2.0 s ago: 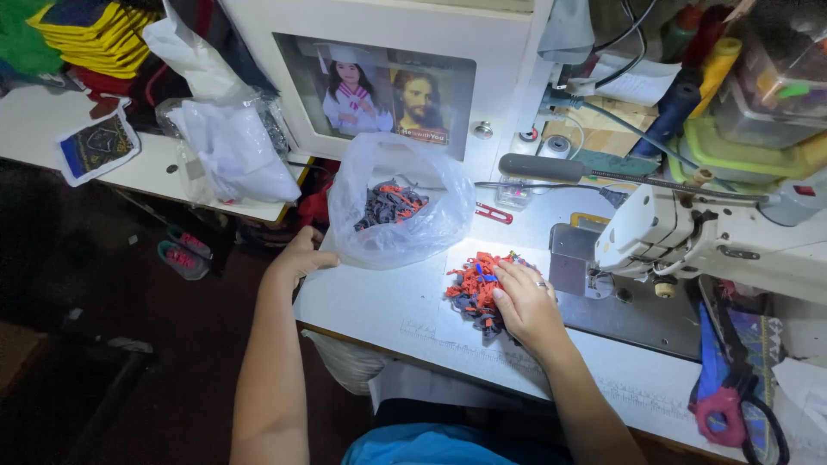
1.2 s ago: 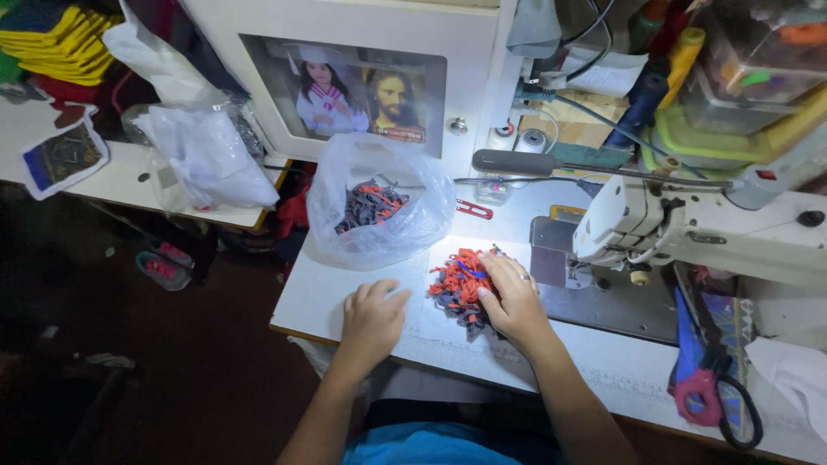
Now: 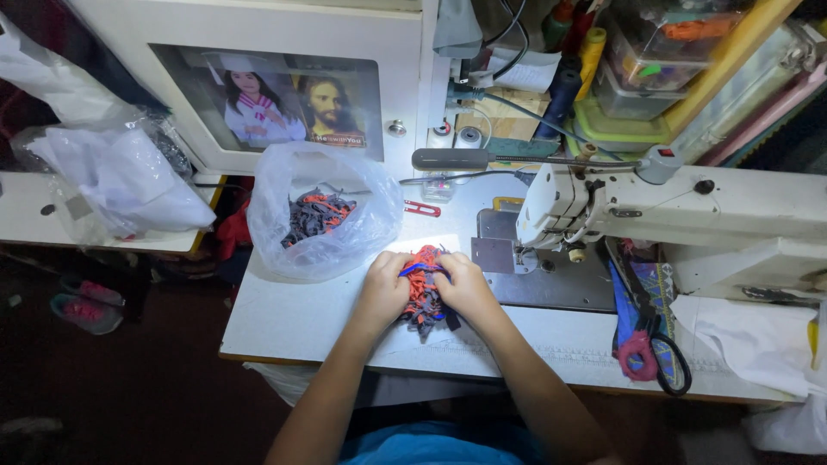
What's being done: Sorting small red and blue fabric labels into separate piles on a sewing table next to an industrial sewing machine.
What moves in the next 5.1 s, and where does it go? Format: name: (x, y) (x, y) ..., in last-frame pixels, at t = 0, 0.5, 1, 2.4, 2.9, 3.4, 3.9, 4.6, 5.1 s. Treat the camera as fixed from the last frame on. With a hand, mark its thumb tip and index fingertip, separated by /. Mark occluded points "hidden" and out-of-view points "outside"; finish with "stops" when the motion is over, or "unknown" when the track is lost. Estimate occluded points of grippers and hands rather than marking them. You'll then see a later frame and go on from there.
pile of red, grey and blue fabric scraps: (424, 289) (431, 297) (422, 295) (415, 303) (412, 301) (410, 297) stops
left hand: (397, 278)/(414, 257) (411, 287)/(409, 261) (394, 272)/(394, 251) (397, 276)/(388, 271) (387, 258)/(405, 249) (394, 279)/(399, 250) (391, 261)/(397, 244) (399, 263)/(399, 253) (405, 262)/(406, 258)
right hand: (435, 275)/(431, 265) (458, 317)/(456, 292) (486, 247)/(474, 241) (448, 277)/(440, 272) (427, 282)/(431, 274) (429, 271)/(432, 269) (431, 253)/(430, 252) (450, 248)/(437, 242) (445, 257)/(441, 246)

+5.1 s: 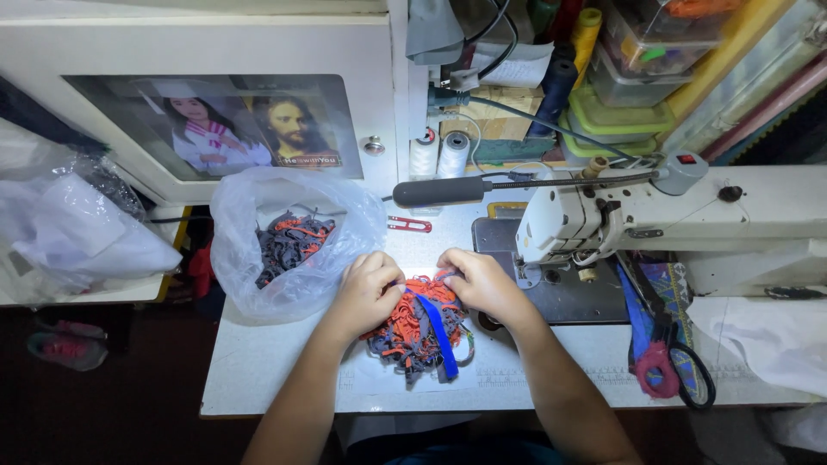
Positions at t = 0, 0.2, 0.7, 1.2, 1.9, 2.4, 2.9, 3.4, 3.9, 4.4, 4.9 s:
left hand: (401, 290)/(401, 286) (403, 282)/(399, 284) (401, 292)/(406, 280) (400, 298)/(403, 288) (414, 290)/(419, 281) (417, 292)/(420, 285) (410, 269)/(419, 264) (398, 320)/(378, 320) (348, 295)/(351, 286) (380, 298)/(382, 292) (376, 313)/(380, 309)
right hand: (444, 281)/(439, 269) (438, 278)/(436, 273) (427, 293)/(436, 293) (418, 304)/(433, 294) (454, 287)/(451, 288) (446, 297)/(444, 286) (447, 272)/(438, 267) (409, 312)/(393, 290) (416, 311)/(401, 292) (416, 312)/(399, 292) (418, 303)/(407, 297)

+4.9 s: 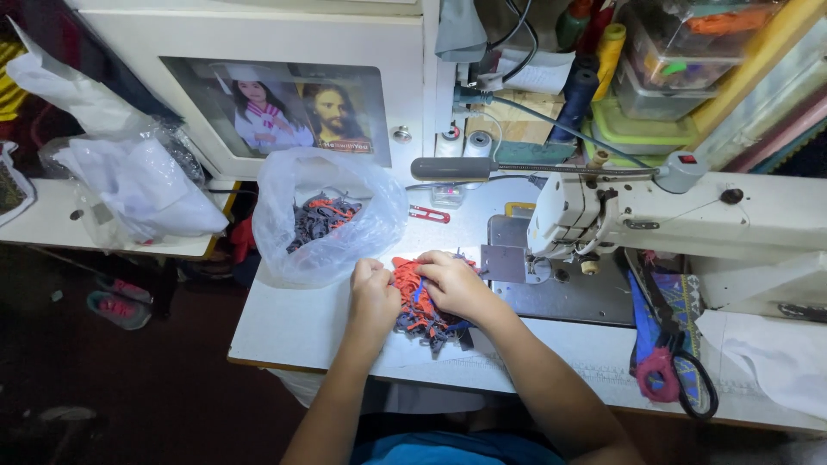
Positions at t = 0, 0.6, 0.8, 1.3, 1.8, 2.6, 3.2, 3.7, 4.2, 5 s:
left hand: (387, 289)/(390, 286) (405, 288)/(401, 255) (400, 276)/(400, 268) (381, 264)/(381, 254) (403, 319)/(408, 293) (396, 354)/(402, 317) (427, 335)/(422, 314) (404, 358)/(394, 311) (363, 348)/(383, 318) (392, 316)/(397, 313)
right hand: (425, 283)/(416, 276) (417, 285)/(404, 256) (418, 285)/(412, 259) (422, 276)/(414, 258) (416, 281)/(404, 274) (418, 285)/(404, 273) (427, 282)/(413, 271) (423, 294)/(409, 275) (410, 377)/(398, 360) (426, 319)/(427, 309)

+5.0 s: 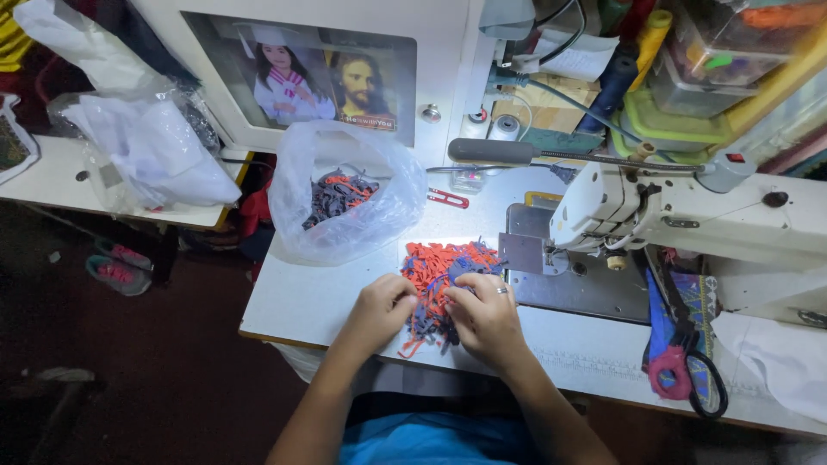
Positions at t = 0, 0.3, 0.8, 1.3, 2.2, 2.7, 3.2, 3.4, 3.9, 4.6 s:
left hand: (410, 299)/(416, 297) (386, 298)/(392, 288) (393, 303)/(400, 293) (405, 316)/(412, 301) (411, 289)/(415, 284) (404, 263)/(404, 252) (406, 257)/(413, 254) (397, 260)/(404, 257) (428, 273)/(433, 264) (468, 292)/(459, 257)
right hand: (446, 304)/(448, 294) (413, 343)/(410, 335) (435, 313)/(443, 312) (445, 299)/(450, 298) (435, 277)/(430, 261) (438, 273)/(431, 262) (437, 275)/(434, 273) (436, 272)/(431, 268) (449, 271)/(443, 265) (490, 263)/(484, 248)

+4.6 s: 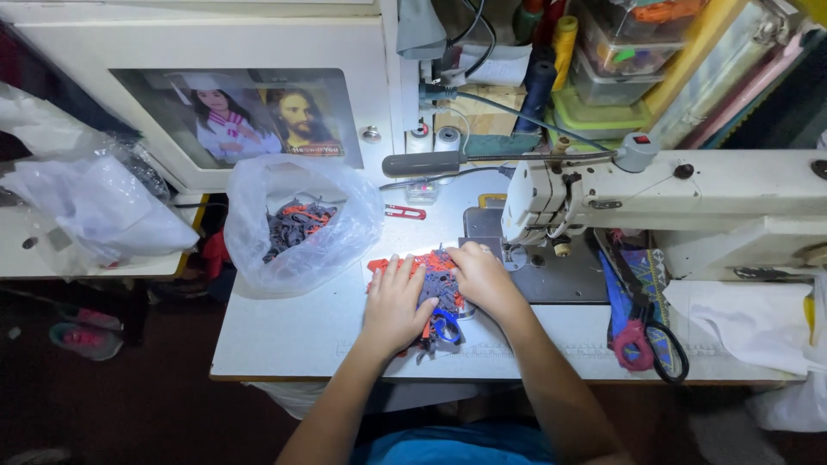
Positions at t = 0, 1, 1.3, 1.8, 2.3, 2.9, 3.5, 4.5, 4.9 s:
left hand: (436, 300)/(423, 267) (422, 256)/(429, 238) (427, 272)/(429, 263) (418, 266)/(427, 260) (413, 263)/(420, 254) (435, 312)/(443, 279) (439, 318)/(446, 261) (440, 296)/(441, 244) (428, 280)/(429, 260)
right hand: (454, 269)/(446, 255) (461, 296)/(455, 284) (432, 292)/(435, 279) (444, 282)/(444, 275) (441, 274)/(441, 269) (459, 315)/(453, 319) (449, 324)/(447, 314) (464, 286)/(463, 280) (446, 275)/(445, 274)

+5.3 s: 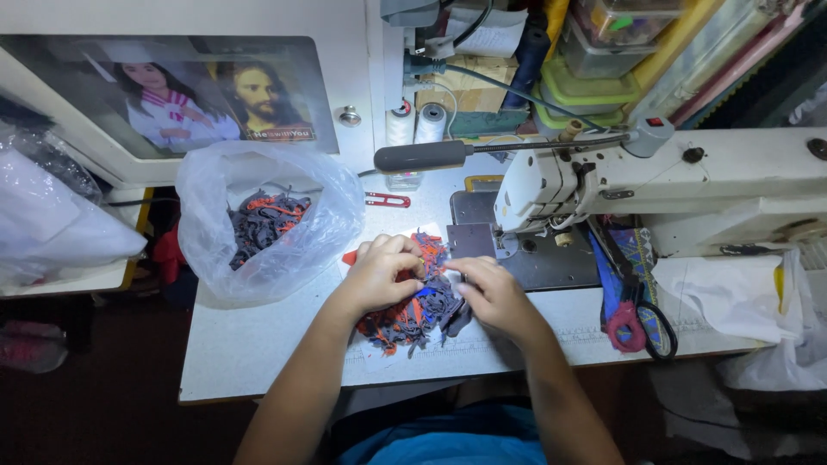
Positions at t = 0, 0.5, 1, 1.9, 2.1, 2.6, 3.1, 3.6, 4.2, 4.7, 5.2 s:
left hand: (420, 289)/(416, 280) (431, 300)/(414, 290) (434, 320)/(410, 293) (435, 316)/(408, 290) (433, 283)/(412, 266) (428, 272)/(430, 249) (427, 279)/(422, 248) (424, 276)/(422, 262) (425, 276)/(422, 260) stops
right hand: (459, 286)/(444, 269) (451, 308)/(450, 308) (432, 341)/(428, 338) (444, 303)/(431, 301) (461, 258)/(455, 242) (453, 257)/(445, 243) (442, 239)/(446, 241) (452, 249)/(446, 246) (440, 242)/(447, 247) (447, 271)/(452, 269) (443, 259)/(452, 265)

